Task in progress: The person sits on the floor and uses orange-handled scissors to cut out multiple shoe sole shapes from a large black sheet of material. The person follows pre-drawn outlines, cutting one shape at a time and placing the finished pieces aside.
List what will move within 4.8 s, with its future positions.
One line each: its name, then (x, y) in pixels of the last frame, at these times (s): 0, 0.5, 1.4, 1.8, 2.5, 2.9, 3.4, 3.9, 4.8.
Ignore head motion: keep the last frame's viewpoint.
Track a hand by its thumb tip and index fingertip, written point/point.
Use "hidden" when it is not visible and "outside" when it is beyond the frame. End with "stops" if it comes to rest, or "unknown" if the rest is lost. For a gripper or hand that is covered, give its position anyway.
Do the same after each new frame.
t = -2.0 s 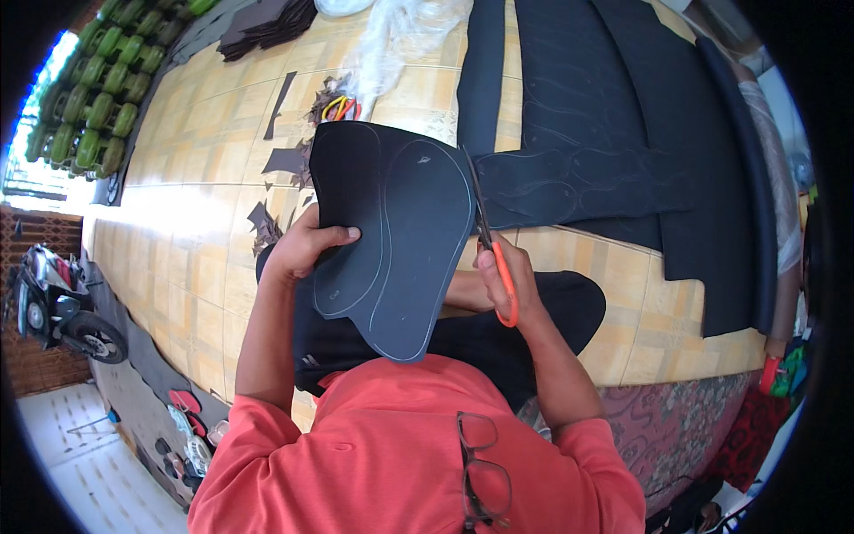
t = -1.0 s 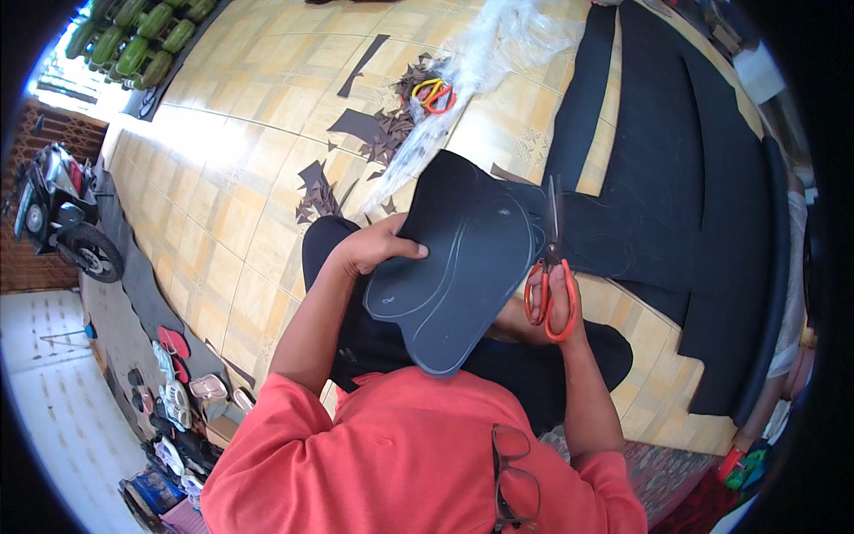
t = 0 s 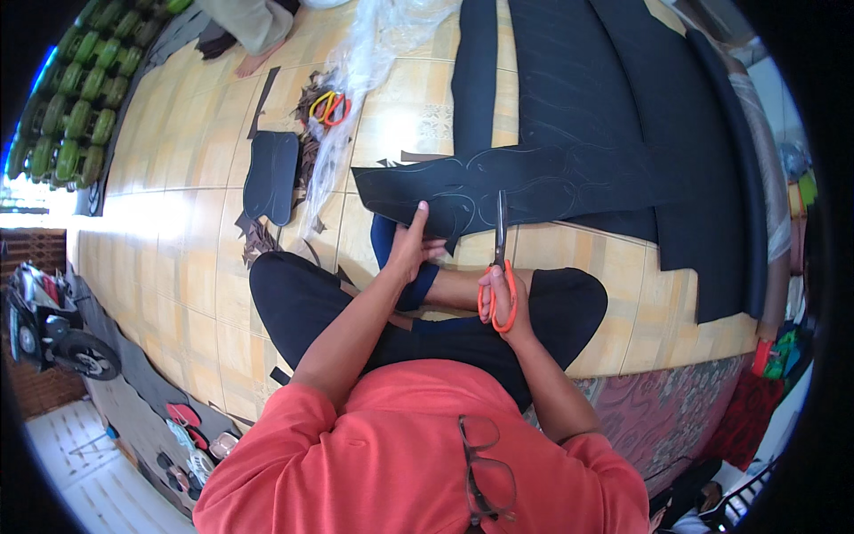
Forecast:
orange-handled scissors: (499, 263) (503, 264) (415, 253) (417, 259) (410, 259) (405, 253) (398, 250) (398, 236) (445, 248)
long black strip with sole outlines: (514, 184) (523, 179) (490, 185) (482, 188) (457, 201) (449, 216) (442, 214) (438, 212) (541, 217)
black piece with two sole outlines: hidden hidden hidden hidden hidden hidden hidden (310, 236) (290, 193)
left hand: (429, 211)/(427, 217) (379, 204)/(378, 192) (339, 221)/(342, 205) (339, 226)/(339, 211) (353, 247)/(347, 229) (352, 257)/(347, 237) (341, 268)/(342, 252) (342, 280)/(342, 262) (296, 247)/(287, 222)
right hand: (497, 268)/(484, 285) (493, 270)/(483, 281) (410, 248)/(396, 275) (417, 256)/(403, 290) (417, 260)/(406, 293) (412, 252)/(392, 280) (401, 253)/(390, 284) (397, 237)/(389, 272) (439, 263)/(442, 268)

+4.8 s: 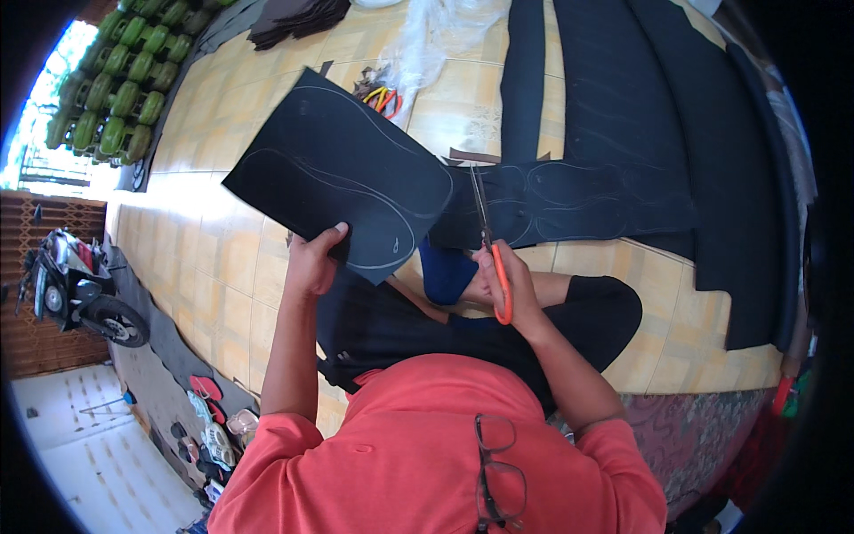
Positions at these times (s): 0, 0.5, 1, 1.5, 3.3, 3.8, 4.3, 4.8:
orange-handled scissors: (488, 243) (501, 230) (495, 255) (495, 263) (510, 250) (512, 245) (518, 244) (537, 227)
black piece with two sole outlines: (342, 176) (379, 178) (375, 163) (390, 168) (435, 234) (428, 242) (421, 256) (424, 266)
left hand: (343, 228)/(337, 204) (377, 232)/(371, 205) (348, 214)/(347, 181) (358, 215)/(359, 187) (410, 268)/(413, 249) (398, 276)/(404, 255) (389, 282)/(400, 261) (391, 278)/(402, 265)
right hand: (481, 257)/(484, 263) (487, 245)/(489, 248) (485, 272)/(491, 270) (488, 279)/(492, 290) (490, 266)/(490, 261) (506, 254)/(504, 273) (513, 253)/(514, 273) (537, 236)/(526, 256)

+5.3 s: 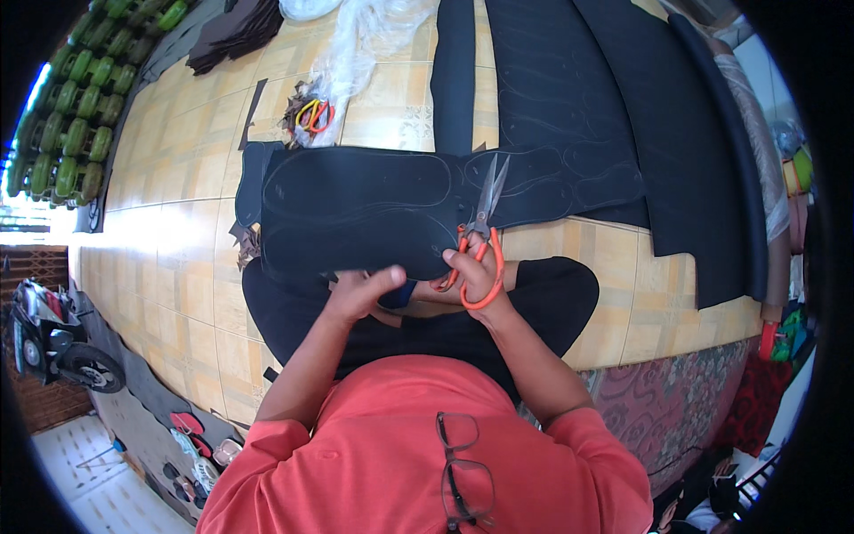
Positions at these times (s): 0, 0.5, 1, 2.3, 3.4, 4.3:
orange-handled scissors: (479, 230) (480, 233) (473, 240) (468, 238) (449, 239) (470, 227)
black piece with two sole outlines: (360, 214) (378, 195) (362, 195) (377, 251) (347, 265) (272, 174)
left hand: (398, 267)/(396, 235) (381, 249)/(373, 218) (355, 240)/(350, 211) (336, 271)/(344, 246) (327, 280)/(337, 258) (376, 240)/(375, 255)
right hand: (454, 249)/(454, 244) (463, 247)/(472, 241) (473, 248)/(464, 272) (454, 253)/(467, 252) (457, 242)/(454, 270) (460, 238)/(459, 255)

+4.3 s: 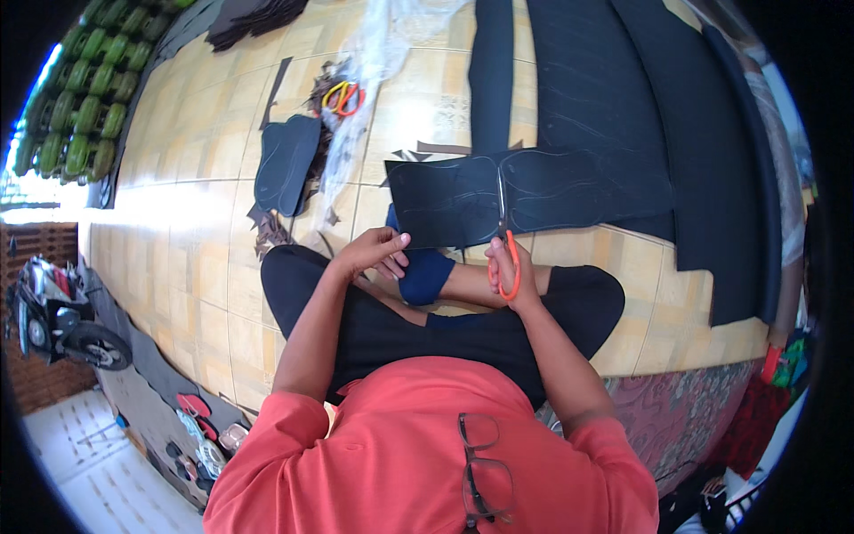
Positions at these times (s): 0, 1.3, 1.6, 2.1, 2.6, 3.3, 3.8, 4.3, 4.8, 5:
orange-handled scissors: (504, 227) (535, 228) (508, 233) (456, 287) (443, 265) (447, 256) (444, 250) (446, 248) (447, 237) (451, 221)
long black strip with sole outlines: (527, 191) (511, 202) (507, 204) (503, 201) (497, 199) (497, 212) (493, 209) (495, 214) (500, 215) (556, 221)
left hand: (406, 233)/(402, 247) (369, 227)/(373, 220) (418, 219)/(419, 213) (399, 214)/(398, 199) (402, 220)/(400, 203) (407, 237)/(408, 226) (395, 244)/(393, 231) (391, 256)/(393, 243) (395, 267)/(399, 257) (394, 273)/(399, 264)
right hand: (494, 238)/(491, 255) (514, 235)/(515, 247) (496, 246)/(503, 261) (469, 281)/(440, 316) (446, 265)/(422, 292) (448, 255)/(428, 287) (453, 253)/(435, 285) (449, 257)/(438, 282) (445, 239)/(434, 265) (452, 224)/(437, 252)

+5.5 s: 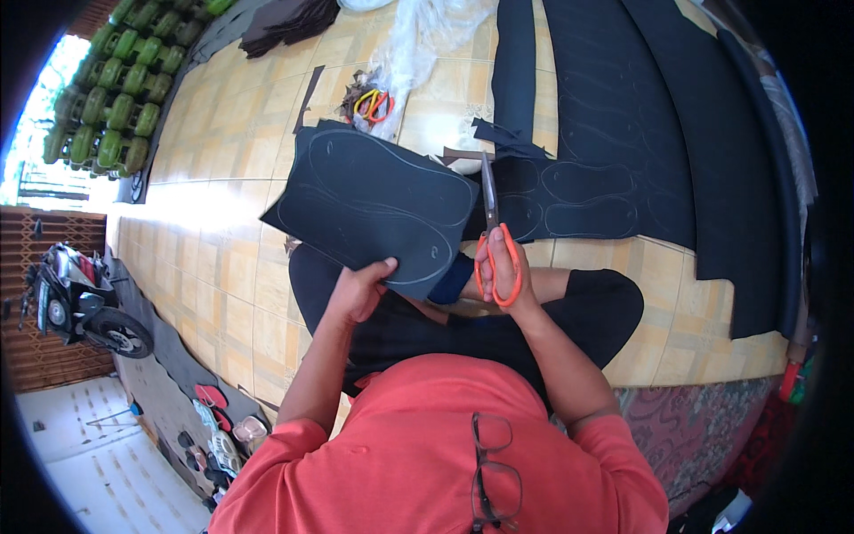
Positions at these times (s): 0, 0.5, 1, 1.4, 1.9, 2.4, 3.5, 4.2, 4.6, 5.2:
orange-handled scissors: (494, 224) (509, 254) (528, 241) (522, 246) (517, 243) (520, 238) (508, 258) (518, 250) (514, 236) (515, 233)
black piece with two sole outlines: (374, 210) (398, 182) (389, 163) (403, 166) (384, 149) (396, 160) (408, 165) (437, 210) (442, 224) (429, 248)
left hand: (392, 261)/(392, 244) (373, 238)/(372, 206) (390, 227)/(385, 195) (378, 226)/(380, 195) (386, 217)/(382, 187) (398, 229)/(395, 196) (381, 224)/(380, 197) (415, 258)/(415, 240) (417, 274)/(421, 250) (384, 281)/(394, 255)
right hand: (496, 232)/(480, 259) (507, 266)/(499, 275) (517, 253)/(510, 257) (508, 266)/(516, 267) (508, 258)/(503, 256) (506, 253)/(506, 253) (507, 270)/(500, 285) (498, 268)/(491, 261) (499, 245)/(491, 250) (505, 245)/(512, 254)

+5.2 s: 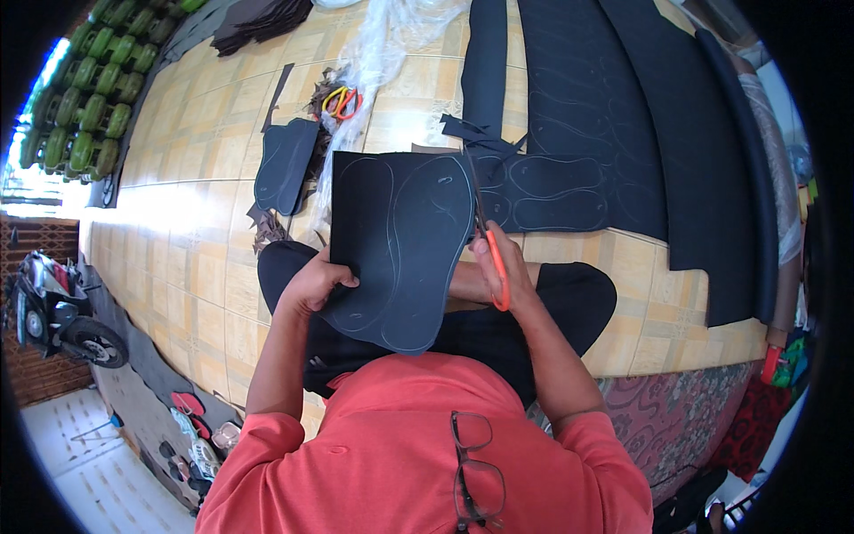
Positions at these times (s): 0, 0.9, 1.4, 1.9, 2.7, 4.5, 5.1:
orange-handled scissors: (484, 227) (510, 208) (481, 226) (482, 221) (476, 244) (479, 234) (484, 242)
black piece with two sole outlines: (398, 244) (398, 268) (363, 182) (368, 187) (353, 158) (399, 228) (383, 238)
left hand: (353, 279)/(362, 252) (345, 245)/(366, 247) (391, 225)/(383, 202) (384, 234)/(377, 209) (345, 213)/(344, 184) (375, 277)/(384, 250) (344, 270)/(357, 253)
right hand: (474, 239)/(482, 248) (490, 225)/(483, 220) (462, 242)/(460, 243) (471, 234)/(469, 236) (472, 258)/(480, 275) (474, 241)/(469, 258) (480, 254)/(490, 272)

